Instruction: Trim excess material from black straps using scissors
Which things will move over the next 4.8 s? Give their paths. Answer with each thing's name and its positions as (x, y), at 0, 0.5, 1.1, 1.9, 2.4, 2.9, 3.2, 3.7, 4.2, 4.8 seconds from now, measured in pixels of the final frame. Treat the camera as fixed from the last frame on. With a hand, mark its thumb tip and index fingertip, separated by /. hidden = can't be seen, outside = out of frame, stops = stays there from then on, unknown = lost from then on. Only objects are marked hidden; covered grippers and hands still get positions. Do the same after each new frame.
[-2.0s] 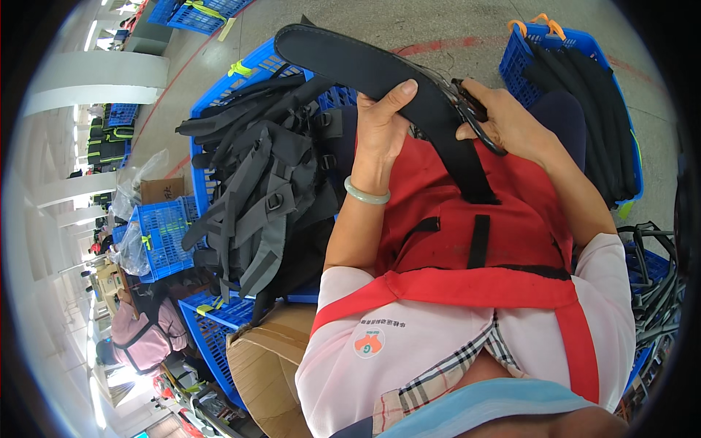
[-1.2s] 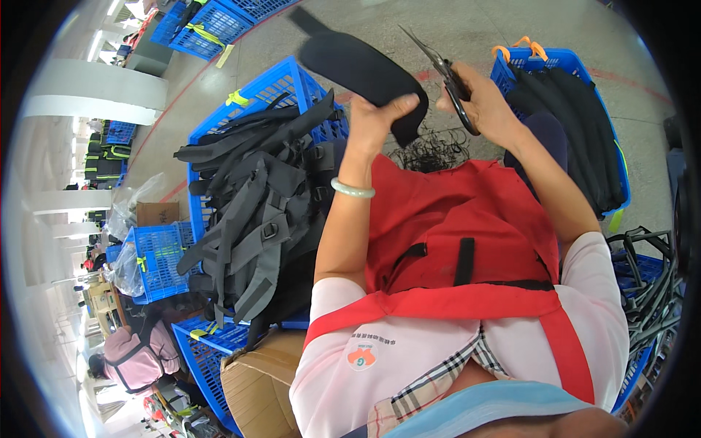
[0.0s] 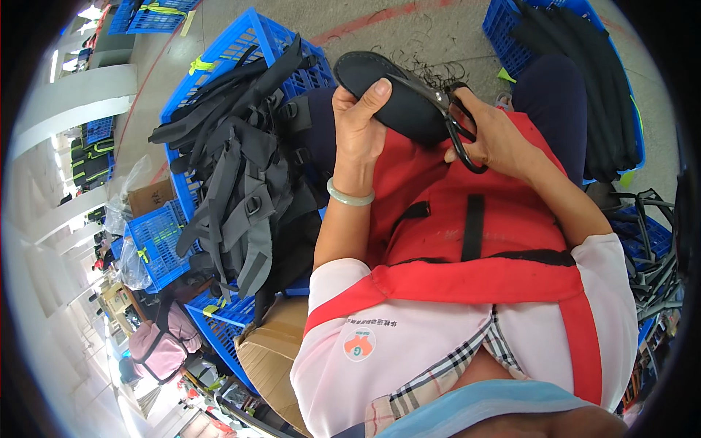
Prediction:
black-handled metal scissors: (445, 104) (449, 107) (455, 100) (484, 107) (498, 109) (524, 124) (547, 135) (580, 153) (579, 150) (519, 116)
curved black padded strap: (405, 106) (407, 107) (413, 110) (426, 121) (436, 125) (458, 138) (486, 147) (517, 161) (525, 169) (510, 153)
left hand: (381, 84)/(380, 70) (389, 84)/(383, 77) (388, 81)/(378, 59) (415, 89)/(413, 81) (436, 97)/(435, 91) (470, 120)/(468, 113) (497, 143)/(496, 134) (531, 168)/(531, 159) (539, 179)/(537, 172) (514, 143)/(515, 118)
right hand: (444, 158)/(460, 112) (441, 150)/(463, 117) (449, 142)/(468, 110) (478, 149)/(499, 123) (494, 157)/(516, 126) (521, 164)/(537, 130) (547, 179)/(562, 139) (583, 195)/(599, 158) (592, 186)/(608, 149) (531, 146)/(535, 129)

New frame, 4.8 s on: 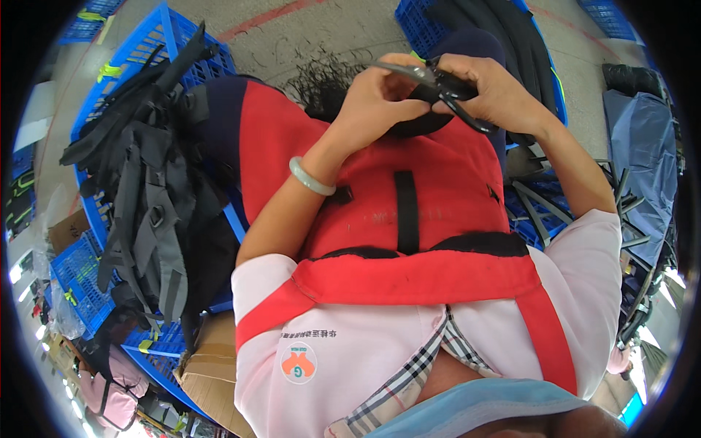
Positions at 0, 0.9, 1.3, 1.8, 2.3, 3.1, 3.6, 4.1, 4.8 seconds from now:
black-handled metal scissors: (433, 80) (400, 79) (397, 84) (397, 89) (394, 93) (369, 72) (415, 46) (372, 88) (367, 88)
curved black padded strap: (425, 118) (268, 34) (282, 41) (284, 47) (294, 52) (319, 48) (301, 88) (289, 72) (297, 74)
left hand: (428, 107)/(428, 82) (325, 52)/(305, 29) (333, 63)/(316, 39) (339, 72)/(326, 53) (346, 85)/(337, 69) (375, 115)/(371, 94) (295, 83)/(288, 65) (314, 87)/(305, 65) (311, 81)/(301, 64)
right hand: (447, 109)/(451, 91) (400, 130)/(412, 90) (395, 136)/(404, 100) (396, 138)/(409, 102) (394, 142)/(404, 104) (380, 93)/(383, 78) (401, 100)/(402, 81) (395, 132)/(389, 81) (383, 116)/(382, 86)

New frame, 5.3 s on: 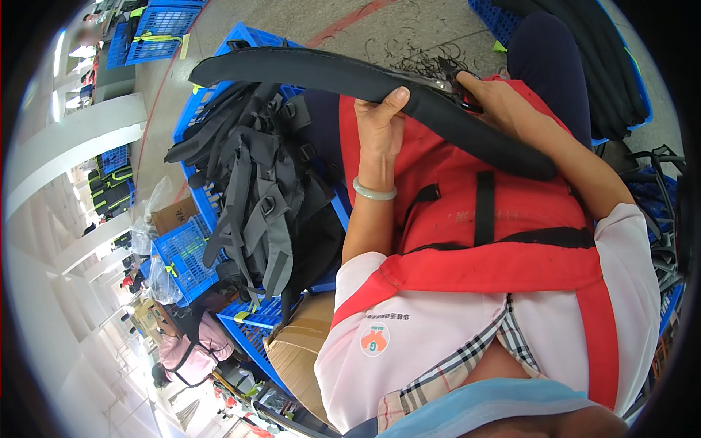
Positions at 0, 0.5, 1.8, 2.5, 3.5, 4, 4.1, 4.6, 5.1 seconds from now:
black-handled metal scissors: (447, 88) (446, 85) (424, 78) (396, 67) (389, 20) (403, 75) (403, 77) (405, 82) (405, 83)
curved black padded strap: (389, 88) (395, 88) (390, 93) (371, 93) (286, 71) (347, 94) (348, 95) (355, 100) (358, 101)
left hand: (406, 93)/(392, 79) (395, 87)/(387, 75) (372, 82)/(364, 71) (341, 77)/(328, 63) (264, 55)/(264, 57) (339, 86)/(321, 77) (342, 88)/(326, 78) (347, 90)/(331, 83) (352, 93)/(337, 84)
right hand: (467, 114)/(465, 88) (466, 119)/(461, 87) (441, 107)/(434, 80) (431, 99)/(412, 65) (397, 66)/(405, 34) (419, 116)/(422, 79) (417, 117)/(421, 77) (410, 123)/(416, 84) (409, 117)/(419, 86)

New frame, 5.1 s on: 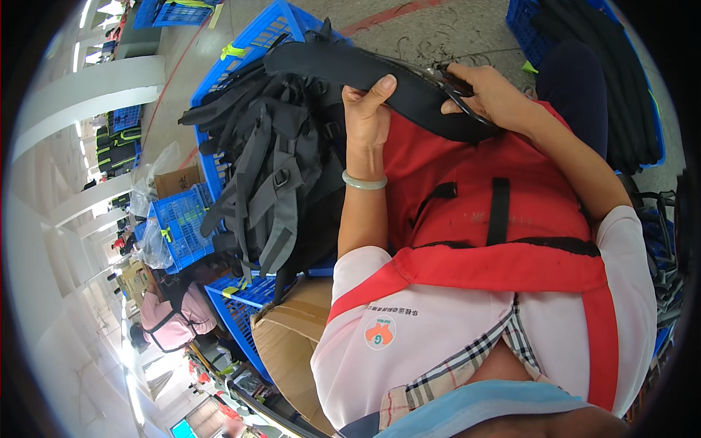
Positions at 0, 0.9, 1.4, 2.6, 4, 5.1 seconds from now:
black-handled metal scissors: (441, 80) (431, 78) (427, 78) (630, 79) (571, 42) (496, 98)
curved black padded strap: (396, 88) (397, 90) (397, 91) (608, 58) hidden hidden
curved black padded strap: hidden hidden hidden hidden (540, 34) (416, 47)
left hand: (392, 78)/(378, 67) (385, 79)/(372, 71) (385, 81)/(372, 71) (469, 100)/(475, 88) (489, 67)/(505, 75) (451, 84)/(445, 68)
right hand: (441, 113)/(453, 86) (430, 112)/(446, 82) (424, 111)/(445, 87) (620, 75)/(625, 83) (579, 24)/(578, 12) (501, 147)/(507, 102)

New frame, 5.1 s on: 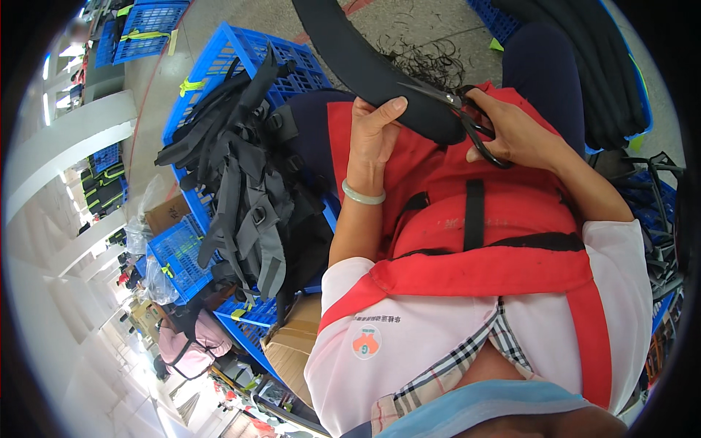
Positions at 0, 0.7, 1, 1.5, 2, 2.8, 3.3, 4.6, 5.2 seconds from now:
black-handled metal scissors: (457, 103) (453, 95) (442, 98) (440, 97) (432, 96) (432, 93) stops
curved black padded strap: (359, 66) (352, 70) (338, 70) (345, 71) (344, 75) (345, 76) (356, 73) (356, 79) (363, 77)
left hand: (404, 101)/(396, 83) (387, 98)/(379, 78) (391, 99)/(378, 79) (370, 89)/(362, 69) (388, 95)/(374, 80) (391, 98)/(381, 82) (380, 87)/(370, 68) (382, 93)/(374, 72) (390, 94)/(384, 74)
right hand: (467, 159)/(470, 104) (479, 152)/(465, 88) (458, 133)/(453, 101) (455, 120)/(453, 98) (451, 128)/(443, 93) (448, 121)/(444, 96) (446, 115)/(447, 89) (450, 123)/(445, 88) (439, 110)/(441, 90)

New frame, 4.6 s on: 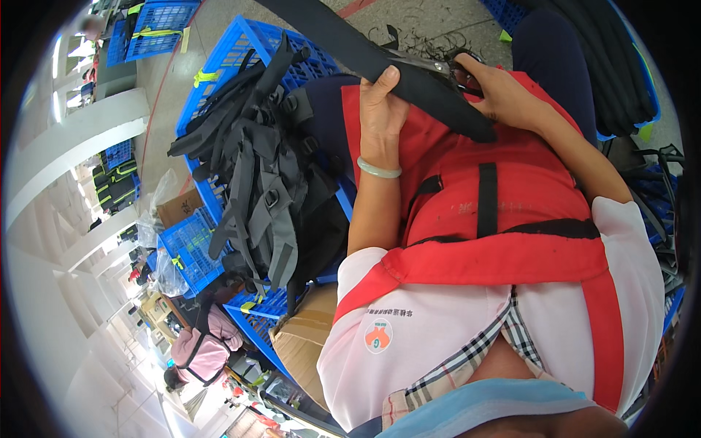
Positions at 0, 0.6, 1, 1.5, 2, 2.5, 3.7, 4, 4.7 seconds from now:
black-handled metal scissors: (448, 69) (444, 71) (442, 70) (453, 72) (452, 64) (500, 14) hidden (592, 38) (576, 6)
curved black padded strap: (370, 60) (378, 59) (380, 59) (390, 53) (394, 53) (484, 82) (596, 33) (606, 27) hidden
left hand: (397, 71)/(388, 53) (404, 72)/(398, 55) (408, 71)/(403, 55) (414, 65)/(412, 51) (411, 62)/(408, 50) (468, 103)/(468, 99) (463, 71)/(468, 79) (456, 83)/(459, 66) (278, 161)/(275, 152)
right hand: (464, 103)/(458, 69) (453, 91)/(454, 72) (448, 93)/(452, 78) (450, 93)/(454, 80) (453, 85)/(460, 76) (514, 44)/(517, 19) unknown

